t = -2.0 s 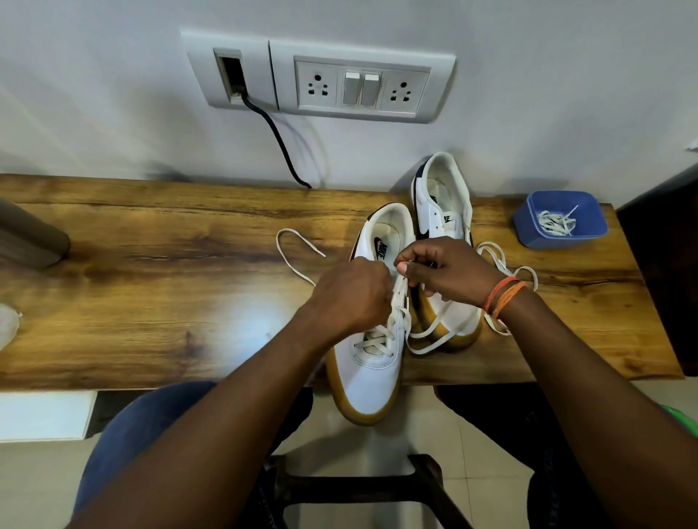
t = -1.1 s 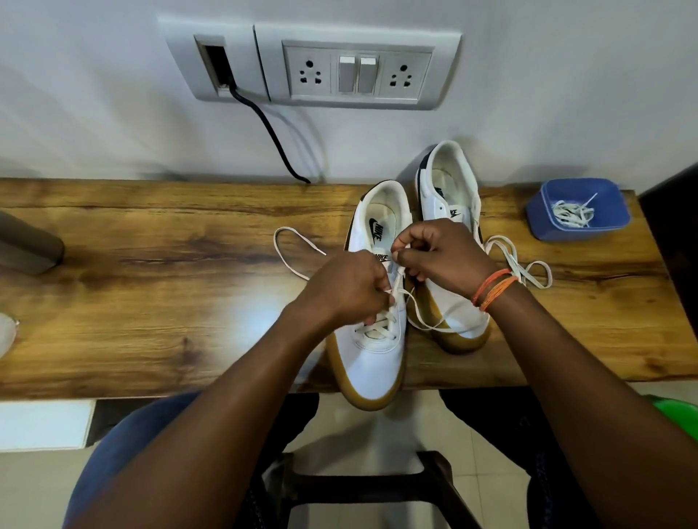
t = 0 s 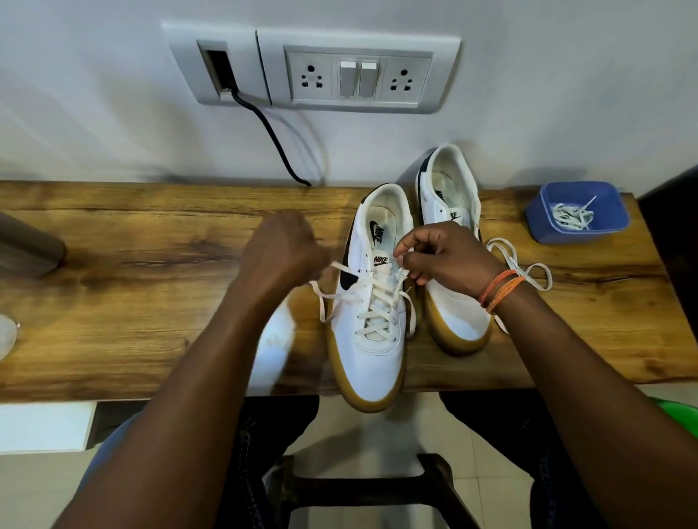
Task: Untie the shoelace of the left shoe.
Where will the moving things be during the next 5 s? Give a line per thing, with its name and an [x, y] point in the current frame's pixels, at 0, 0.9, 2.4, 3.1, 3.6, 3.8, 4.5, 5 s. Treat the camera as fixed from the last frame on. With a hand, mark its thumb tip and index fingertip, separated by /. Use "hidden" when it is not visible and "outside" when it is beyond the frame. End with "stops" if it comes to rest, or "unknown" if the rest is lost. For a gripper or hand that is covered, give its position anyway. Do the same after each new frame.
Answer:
left hand: [317, 255]/[311, 266] [313, 249]/[311, 253] [348, 272]/[369, 256] [354, 273]/[369, 271] [355, 273]/[370, 258] [356, 273]/[372, 254] [357, 271]/[370, 266] [356, 274]/[372, 251]
right hand: [404, 257]/[397, 255] [404, 257]/[396, 255] [409, 298]/[403, 301] [422, 282]/[416, 286] [392, 287]/[387, 291] [416, 281]/[408, 271] [398, 286]/[401, 275] [430, 276]/[431, 283]

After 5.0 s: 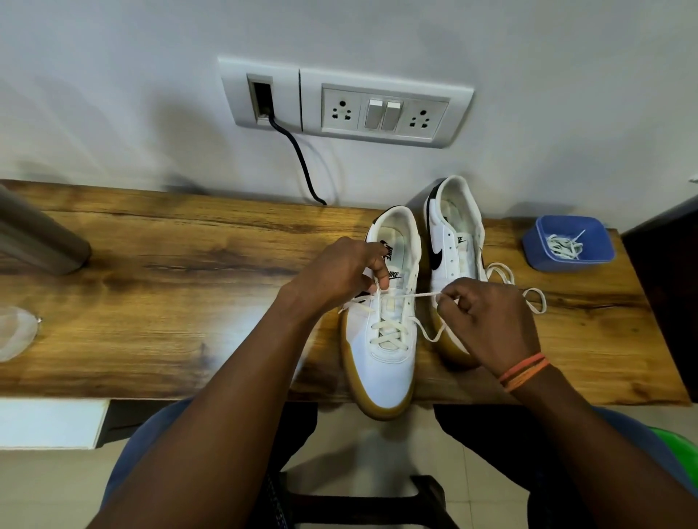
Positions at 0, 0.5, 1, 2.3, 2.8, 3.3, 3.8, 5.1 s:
left hand: [371, 287]/[387, 268] [371, 286]/[387, 266] [370, 286]/[386, 267] [381, 284]/[397, 287] stops
right hand: [442, 292]/[441, 298] [409, 306]/[415, 311] [393, 300]/[401, 311] [392, 317]/[388, 309] [409, 324]/[406, 328] [391, 311]/[388, 318] [388, 315]/[389, 324] [394, 324]/[401, 309]

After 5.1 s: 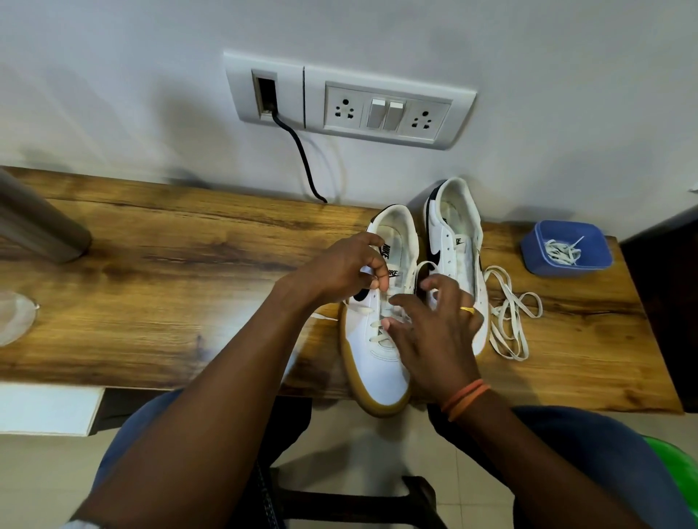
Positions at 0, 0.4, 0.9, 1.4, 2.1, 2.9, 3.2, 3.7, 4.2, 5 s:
white flat shoelace: [382, 330] [394, 325] [386, 329] [383, 329] [382, 329] [394, 326] [389, 326] [403, 327] [413, 325] [402, 328]
left hand: [378, 281]/[390, 286] [375, 282]/[388, 287] [377, 281]/[387, 286] [377, 280]/[389, 287] [377, 281]/[386, 287] [377, 281]/[388, 286] [378, 282]/[389, 287] [377, 284]/[389, 289] [369, 278]/[378, 287] [393, 309]/[388, 301]
right hand: [389, 323]/[397, 308] [427, 318]/[427, 317] [405, 328]/[402, 321] [390, 325]/[392, 317] [391, 324]/[391, 324] [415, 305]/[414, 312] [399, 316]/[398, 300] [414, 321]/[413, 321] [449, 304]/[443, 307] [405, 273]/[416, 287]

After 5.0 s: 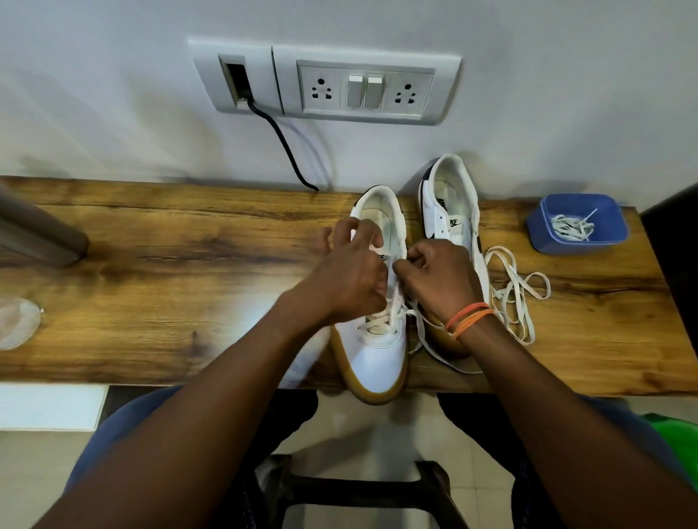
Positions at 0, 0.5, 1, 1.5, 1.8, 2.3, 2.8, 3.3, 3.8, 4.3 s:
white flat shoelace: [393, 317] [392, 319] [392, 318] [388, 315] [393, 316] [389, 317] [385, 319] [389, 316] [390, 316] [379, 320]
left hand: [382, 298]/[378, 290] [387, 298]/[388, 293] [361, 277]/[368, 264] [345, 266]/[355, 266] [384, 300]/[393, 287] [349, 250]/[359, 244] [371, 274]/[383, 277] [378, 296]/[394, 295] [387, 299]/[397, 282] [340, 261]/[337, 264]
right hand: [395, 260]/[407, 273] [402, 265]/[406, 274] [406, 268]/[409, 275] stops

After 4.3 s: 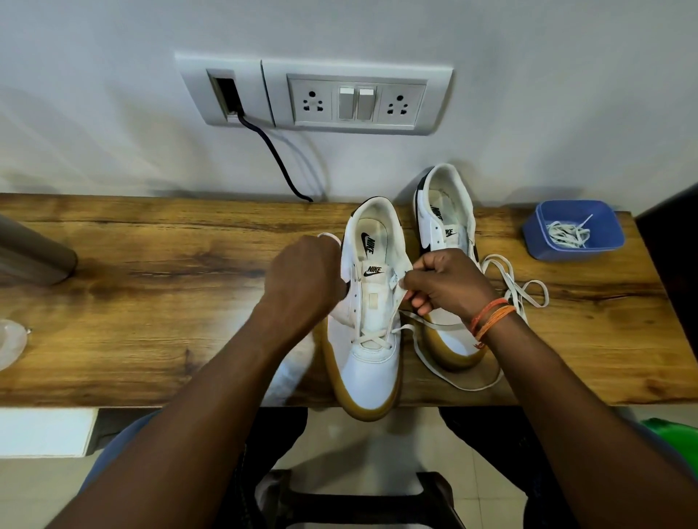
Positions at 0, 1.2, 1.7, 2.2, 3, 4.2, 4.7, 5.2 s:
white flat shoelace: [375, 335] [376, 339] [365, 339] [315, 282] [364, 334] [355, 336] [337, 338] [311, 282]
left hand: [334, 275]/[332, 278] [368, 341]/[363, 328] [339, 310]/[329, 297] [380, 323]/[373, 319] [338, 303]/[339, 304] [342, 290]/[329, 291] [363, 312]/[358, 307] [374, 333]/[381, 335]

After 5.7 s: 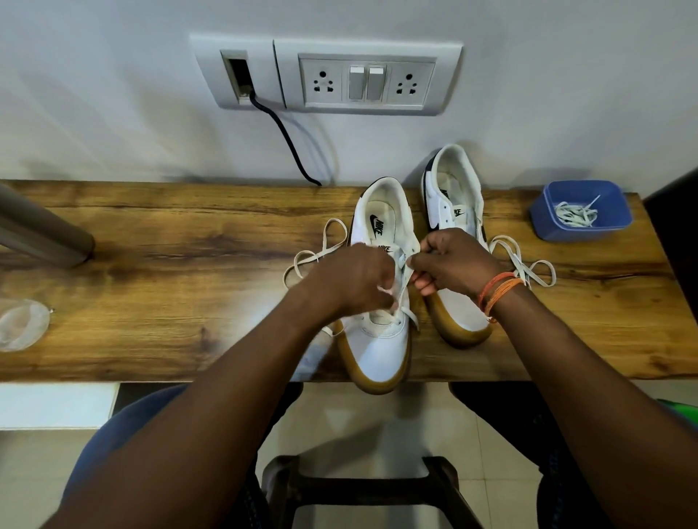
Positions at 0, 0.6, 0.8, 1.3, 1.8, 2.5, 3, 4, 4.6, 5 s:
white flat shoelace: [322, 257] [316, 259] [316, 259] [319, 260] [314, 304] [352, 315] [348, 317] [341, 322] [343, 314] [345, 312]
left hand: [397, 303]/[388, 290] [403, 307]/[396, 289] [381, 300]/[390, 308] [375, 300]/[363, 300] [338, 259]/[343, 231] [354, 272]/[369, 272] stops
right hand: [411, 260]/[414, 266] [411, 260]/[415, 266] [411, 261]/[415, 266] [415, 263]/[419, 268] [401, 261]/[411, 252] [402, 310]/[402, 316] [412, 297]/[410, 301] [390, 310]/[389, 309] [388, 303]/[389, 307] [374, 311]/[373, 304]

